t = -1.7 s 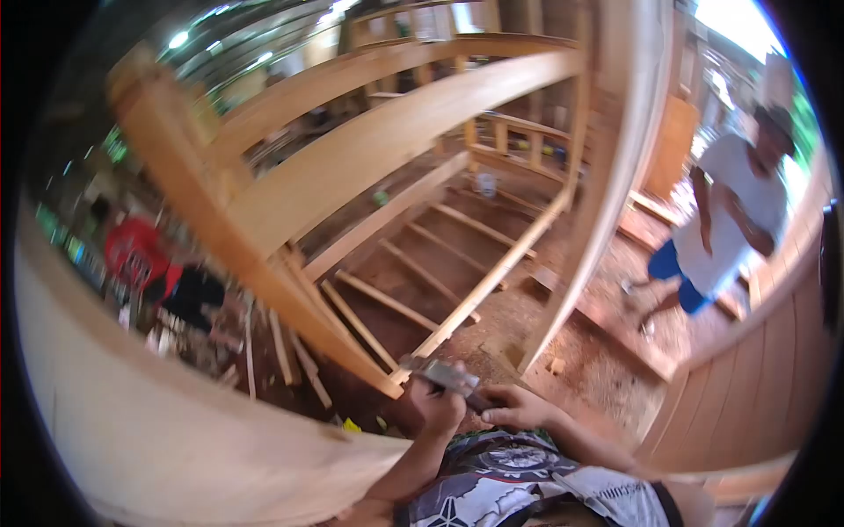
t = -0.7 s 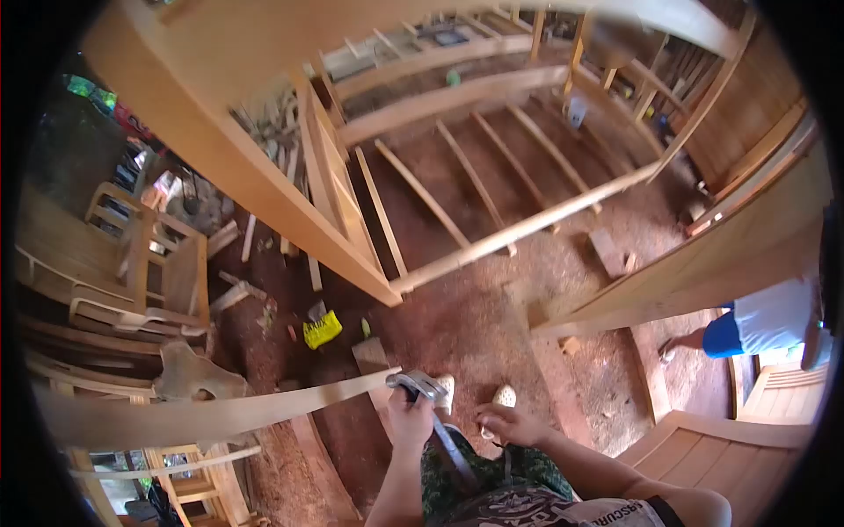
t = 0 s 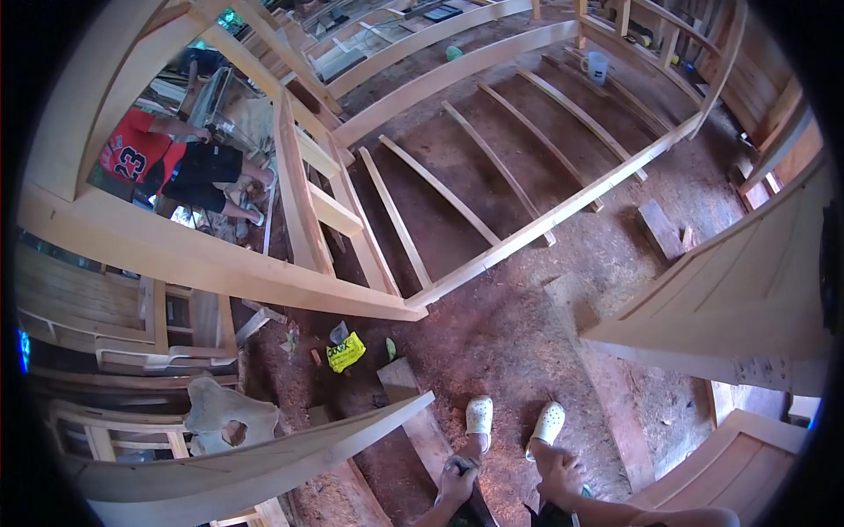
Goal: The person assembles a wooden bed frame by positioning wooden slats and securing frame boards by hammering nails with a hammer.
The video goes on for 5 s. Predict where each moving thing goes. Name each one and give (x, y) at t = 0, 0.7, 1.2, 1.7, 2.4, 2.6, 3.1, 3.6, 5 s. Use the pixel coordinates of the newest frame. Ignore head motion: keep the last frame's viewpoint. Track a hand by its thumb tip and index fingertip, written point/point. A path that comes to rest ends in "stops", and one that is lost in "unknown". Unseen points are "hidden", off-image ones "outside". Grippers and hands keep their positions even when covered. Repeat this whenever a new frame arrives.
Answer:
claw hammer with dark handle: (468, 485) (489, 479) (473, 474) (472, 467) (479, 468) (475, 467) hidden hidden hidden
left hand: (475, 469)/(471, 468) (497, 470)/(495, 471) (480, 466)/(476, 468) (479, 459)/(475, 461) (484, 463)/(481, 463) (480, 459)/(479, 460) (438, 450)/(441, 443) (362, 354)/(373, 345) (253, 197)/(267, 198)
right hand: (543, 485)/(562, 460) (535, 488)/(558, 463) (533, 481)/(553, 456) (529, 476)/(548, 451) (528, 478)/(545, 454) (526, 479)/(541, 456) (504, 450)/(515, 426) (547, 382)/(558, 367) (566, 228)/(569, 241)

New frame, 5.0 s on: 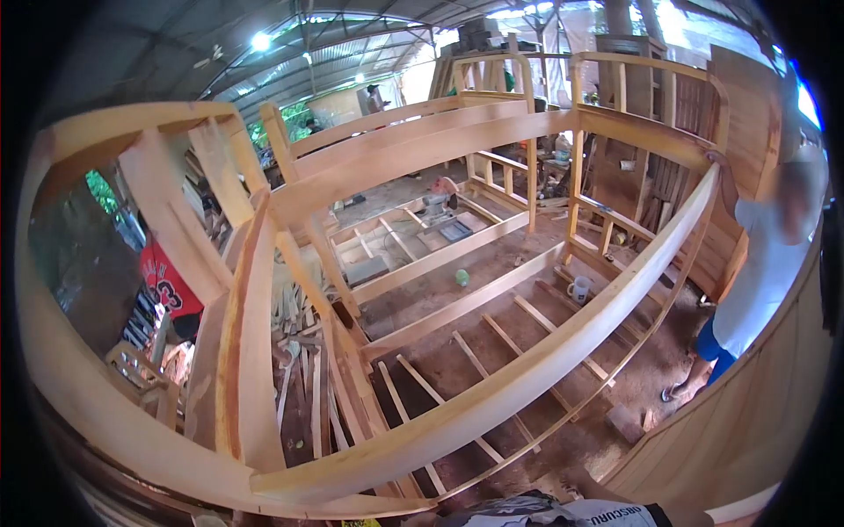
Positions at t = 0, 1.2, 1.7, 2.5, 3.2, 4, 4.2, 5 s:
claw hammer with dark handle: hidden hidden hidden hidden hidden (495, 510) (497, 509) (558, 525)
left hand: (434, 497)/(438, 496) (428, 521)/(433, 521) outside outside outside (478, 479)/(486, 485) (481, 483)/(487, 490) outside
right hand: (558, 470)/(559, 475) (609, 494)/(583, 462) (568, 274)/(593, 186) unknown

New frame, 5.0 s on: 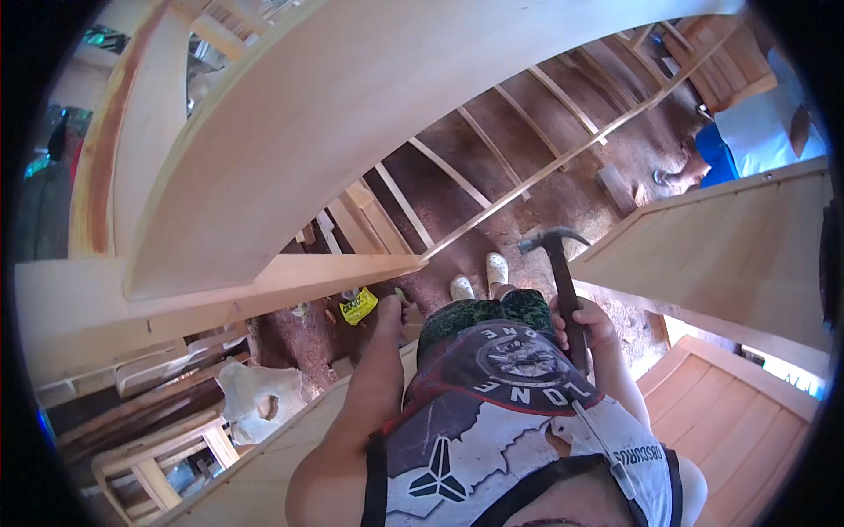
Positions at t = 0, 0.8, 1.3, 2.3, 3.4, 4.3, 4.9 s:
claw hammer with dark handle: (564, 286) (553, 268) (524, 274) hidden (604, 404) (568, 379) (552, 304)
left hand: (401, 299)/(402, 302) (452, 365)/(448, 369) (395, 323)/(389, 328) (276, 278)/(253, 274) (310, 262)/(294, 254) (266, 283)/(266, 280) (258, 300)/(259, 273)
right hand: (581, 310)/(551, 297) (537, 270)/(546, 270) (523, 282)/(526, 279) (549, 284)/(557, 281) (595, 417)/(593, 406) (557, 394)/(553, 380) (546, 317)/(549, 303)

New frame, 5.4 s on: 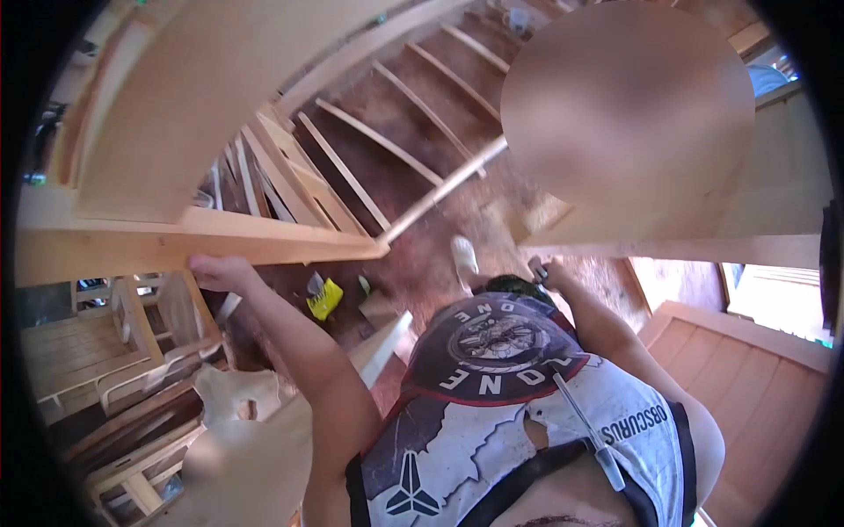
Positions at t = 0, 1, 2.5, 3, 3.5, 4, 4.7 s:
claw hammer with dark handle: (539, 273) (521, 264) hidden hidden hidden hidden hidden
left hand: (190, 260)/(201, 248) (187, 267)/(189, 244) (173, 211)/(186, 203) (176, 229)/(183, 226) (147, 259)/(156, 246) (149, 243)/(159, 230) (144, 261)/(155, 259)
right hand: (529, 284)/(539, 274) (525, 274)/(525, 270) (537, 350)/(541, 347) (536, 356)/(540, 349) (546, 375)/(547, 360) (541, 374)/(542, 360) (542, 344)/(545, 339)

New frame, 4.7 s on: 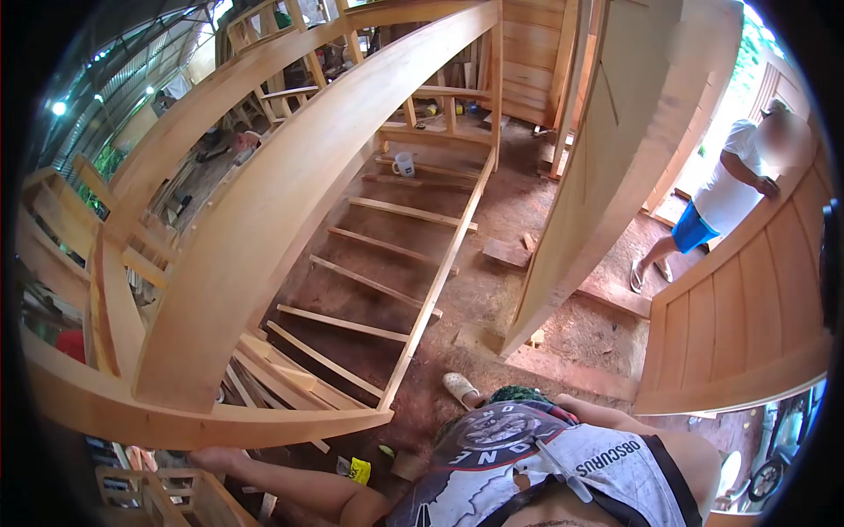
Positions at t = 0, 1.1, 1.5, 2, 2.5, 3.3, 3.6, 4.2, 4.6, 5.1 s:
claw hammer with dark handle: hidden (547, 381) (490, 355) (440, 381) (422, 430) (410, 444) (422, 439) (427, 377) (415, 351) (426, 366)
left hand: (183, 434)/(191, 437) (197, 449)/(195, 451) (430, 325)/(465, 338) (417, 355)/(429, 364) (397, 404)/(402, 413) (408, 408)/(409, 421) (419, 406)/(420, 422) (380, 347)/(395, 361) (375, 348)/(385, 359) (371, 379)/(372, 392)
right hand: (549, 411)/(550, 406) (540, 385)/(542, 378) (478, 365)/(475, 340) (571, 399)/(574, 393) (573, 423)/(576, 424) (567, 390)/(570, 391) (506, 402)/(510, 394) (460, 369)/(454, 349) (420, 359)/(423, 354) (420, 361)/(422, 364)

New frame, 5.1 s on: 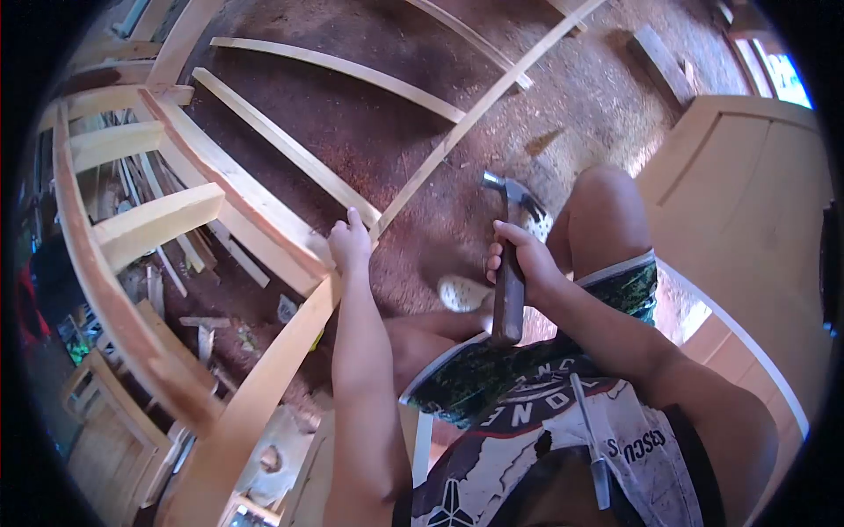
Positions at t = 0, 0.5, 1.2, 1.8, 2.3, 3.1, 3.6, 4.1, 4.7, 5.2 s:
claw hammer with dark handle: (510, 250) (485, 234) (461, 234) (455, 237) (464, 243) (462, 253) (463, 234) (493, 226) (810, 241) hidden
left hand: (351, 207)/(350, 228) (367, 216)/(364, 220) (371, 216)/(371, 224) (370, 210)/(368, 219) (371, 217)/(367, 218) (369, 215)/(366, 219) (373, 220)/(368, 223) (369, 211)/(365, 216) (375, 203)/(376, 208) (382, 201)/(387, 213)
right hand: (498, 225)/(502, 239) (487, 209)/(478, 217) (481, 218)/(467, 225) (470, 217)/(457, 226) (466, 232)/(456, 243) (453, 231)/(448, 246) (457, 222)/(452, 236) (492, 212)/(485, 220) unknown

